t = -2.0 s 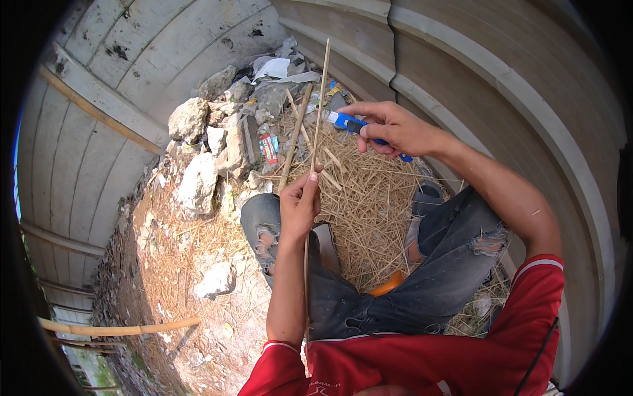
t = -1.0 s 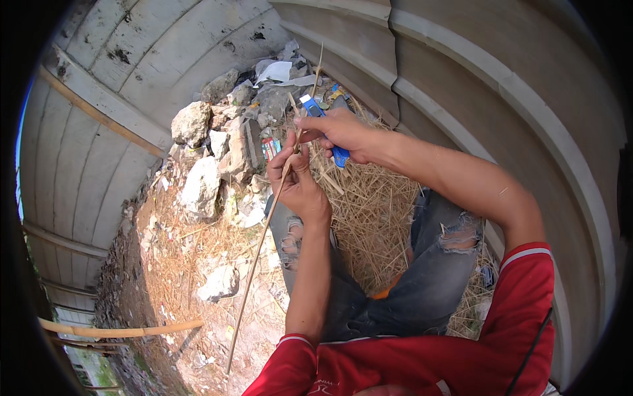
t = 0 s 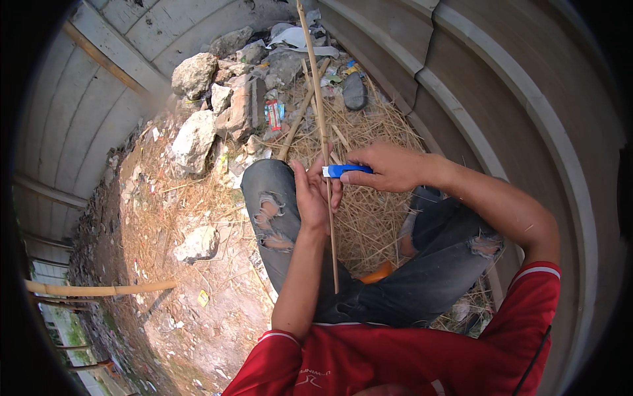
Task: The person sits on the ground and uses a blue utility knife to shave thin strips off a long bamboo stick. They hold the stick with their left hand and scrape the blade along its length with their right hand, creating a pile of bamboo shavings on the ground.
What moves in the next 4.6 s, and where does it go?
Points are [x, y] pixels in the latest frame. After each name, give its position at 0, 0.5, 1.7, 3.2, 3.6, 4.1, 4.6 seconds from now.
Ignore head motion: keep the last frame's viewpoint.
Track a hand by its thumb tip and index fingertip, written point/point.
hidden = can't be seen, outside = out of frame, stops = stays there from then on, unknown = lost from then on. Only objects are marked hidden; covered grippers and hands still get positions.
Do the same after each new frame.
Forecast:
blue utility knife: [351, 171] [354, 162] [370, 174] [347, 163] [370, 180] [347, 166] [368, 184]
thin bamboo strip: [322, 134] [331, 135] [338, 133] [333, 131] [344, 133] [339, 134] [344, 137]
left hand: [290, 160]/[333, 144] [311, 162]/[339, 163] [343, 163]/[347, 161] [335, 168]/[343, 181] [340, 177]/[345, 189] [339, 169]/[345, 180] [331, 184]/[335, 204]
right hand: [347, 179]/[358, 175] [351, 173]/[361, 160] [354, 172]/[336, 171] [346, 167]/[353, 173] [353, 175]/[359, 189] [343, 172]/[348, 182] [348, 178]/[365, 196]

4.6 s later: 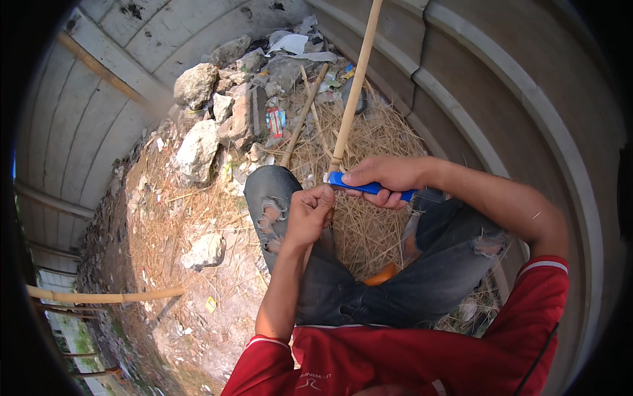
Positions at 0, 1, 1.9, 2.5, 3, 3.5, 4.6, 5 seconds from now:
blue utility knife: [366, 186] [364, 146] [359, 137] [370, 125] [375, 123] [389, 134] [425, 151] [422, 146]
thin bamboo strip: [341, 141] [330, 141] [316, 176] [193, 150] hidden hidden hidden hidden
wide flat bamboo strip: [315, 116] [315, 116] [315, 116] [315, 116] [315, 116] [315, 116] [319, 131] [323, 130]
left hand: [329, 187]/[335, 207] [336, 183]/[338, 170] [314, 197]/[310, 179] [155, 186]/[168, 167] unknown
right hand: [345, 180]/[363, 198] [354, 165]/[366, 156] [335, 141]/[352, 156] [366, 135]/[379, 136] [372, 133]/[388, 132] [385, 147]/[400, 144] [420, 157]/[426, 156] [417, 153]/[428, 153]

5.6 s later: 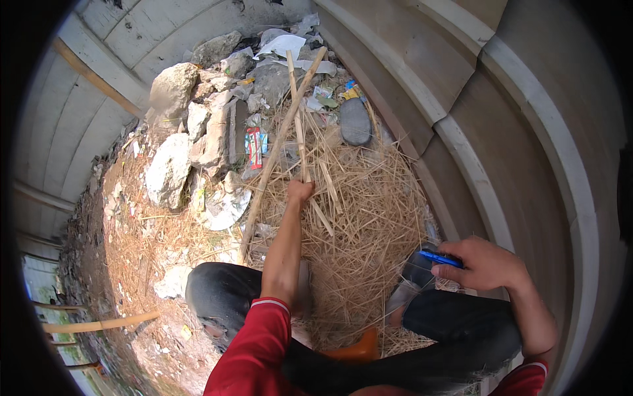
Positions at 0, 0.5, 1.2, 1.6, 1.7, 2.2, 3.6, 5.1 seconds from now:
blue utility knife: [442, 259] [458, 244] [437, 160] [403, 172] [394, 180] [423, 166] [325, 233] [352, 237]
wide flat bamboo strip: [302, 148] [249, 42] [378, 62] [366, 73] [331, 71] [388, 77] [273, 249] [295, 224]
brown bamboo stick: [275, 150] [214, 126] [285, 285] stops
left hand: [314, 183]/[308, 181] [268, 109]/[257, 105] [368, 205]/[367, 195] [370, 225]/[373, 216] [369, 225]/[372, 217] [363, 222]/[361, 211] [294, 346]/[309, 320] [307, 314]/[312, 284]
right hand: [438, 272]/[447, 267] [449, 258]/[460, 253] [392, 188]/[409, 153] [375, 200]/[379, 179] [369, 212]/[371, 191] [391, 189]/[408, 184] [352, 221]/[340, 201] [359, 263]/[363, 244]

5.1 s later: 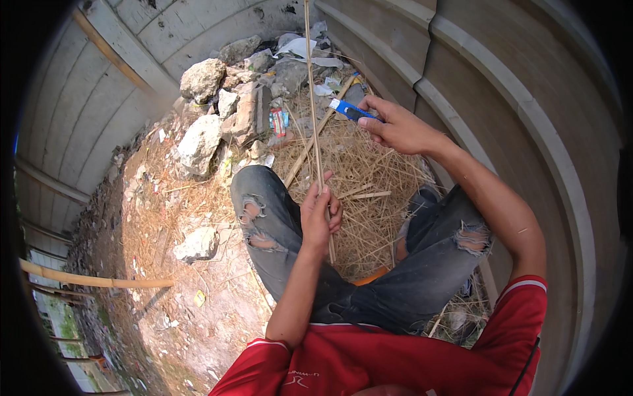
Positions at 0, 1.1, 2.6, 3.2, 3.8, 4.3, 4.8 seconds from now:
blue utility knife: [354, 113] [347, 171] [351, 146] [368, 92] [355, 95] [363, 107] [357, 104]
wide flat bamboo strip: [316, 139] [328, 126] [339, 143] [347, 149] [332, 158] [343, 165] [333, 159]
left hand: [326, 189]/[330, 173] [336, 176]/[341, 164] [345, 208]/[349, 198] [337, 232]/[342, 224] [327, 239]/[331, 231] [334, 245]/[337, 239] [311, 249]/[314, 243]
right hand: [360, 125]/[362, 123] [345, 179]/[368, 178] [340, 156]/[378, 159] [356, 96]/[386, 109] [345, 101]/[375, 110] [348, 123]/[376, 121] [348, 109]/[371, 116]

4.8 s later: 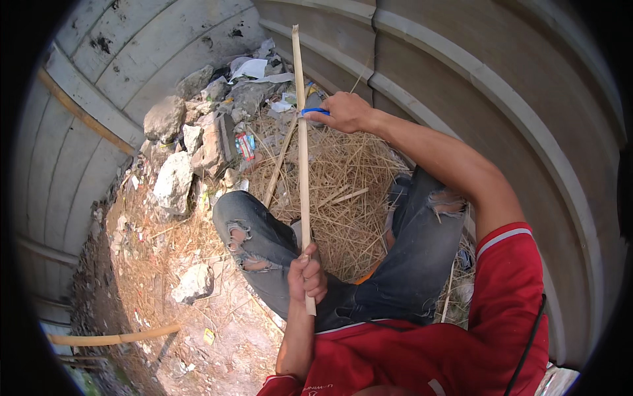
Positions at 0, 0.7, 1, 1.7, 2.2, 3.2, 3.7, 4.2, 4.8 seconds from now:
blue utility knife: [315, 111] [319, 107] [320, 119] [366, 57] [354, 78] [330, 134] [326, 135] [359, 70] [327, 143]
wide flat bamboo strip: [304, 168] [322, 169] [327, 177] [342, 169] [313, 182] [308, 177] [317, 171] [314, 173] [310, 169]
left hand: [304, 260]/[305, 253] [329, 259]/[331, 253] [327, 265]/[331, 258] [338, 259]/[341, 254] [322, 253]/[328, 247] [319, 247]/[326, 241] [327, 253]/[334, 251] [322, 258]/[333, 257] [318, 231]/[335, 229]
right hand: [308, 118]/[332, 119] [322, 121]/[320, 108] [326, 123]/[323, 115] [346, 53]/[343, 63] [341, 84]/[365, 92] [319, 144]/[345, 143] [322, 144]/[349, 137] [351, 77]/[374, 89] [319, 157]/[347, 150]

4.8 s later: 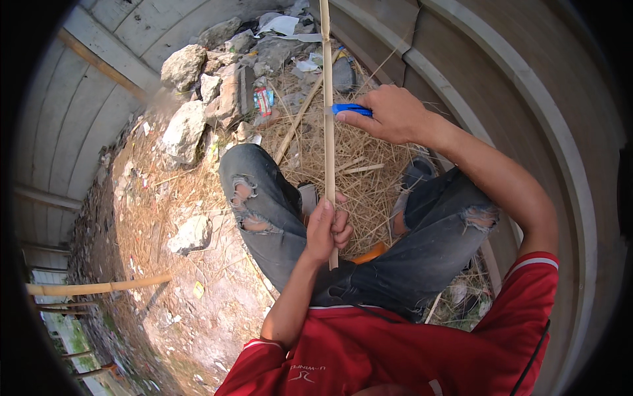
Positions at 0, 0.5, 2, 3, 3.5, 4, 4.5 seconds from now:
blue utility knife: [352, 110] [348, 114] [397, 37] [349, 106] [362, 108] [347, 94] [327, 153]
wide flat bamboo strip: [329, 134] [334, 131] [358, 140] [298, 123] [319, 150] [298, 147] [311, 142]
left hand: [327, 200]/[345, 201] [328, 199]/[344, 202] [337, 235]/[347, 239] [307, 168]/[284, 149] [296, 186]/[279, 160] [303, 174]/[306, 164] [314, 166]/[322, 159]
right hand: [342, 123]/[372, 121] [341, 124]/[375, 123] [386, 42]/[415, 54] [362, 110]/[352, 107] [380, 106]/[369, 103] [340, 100]/[361, 102] [325, 166]/[341, 153]

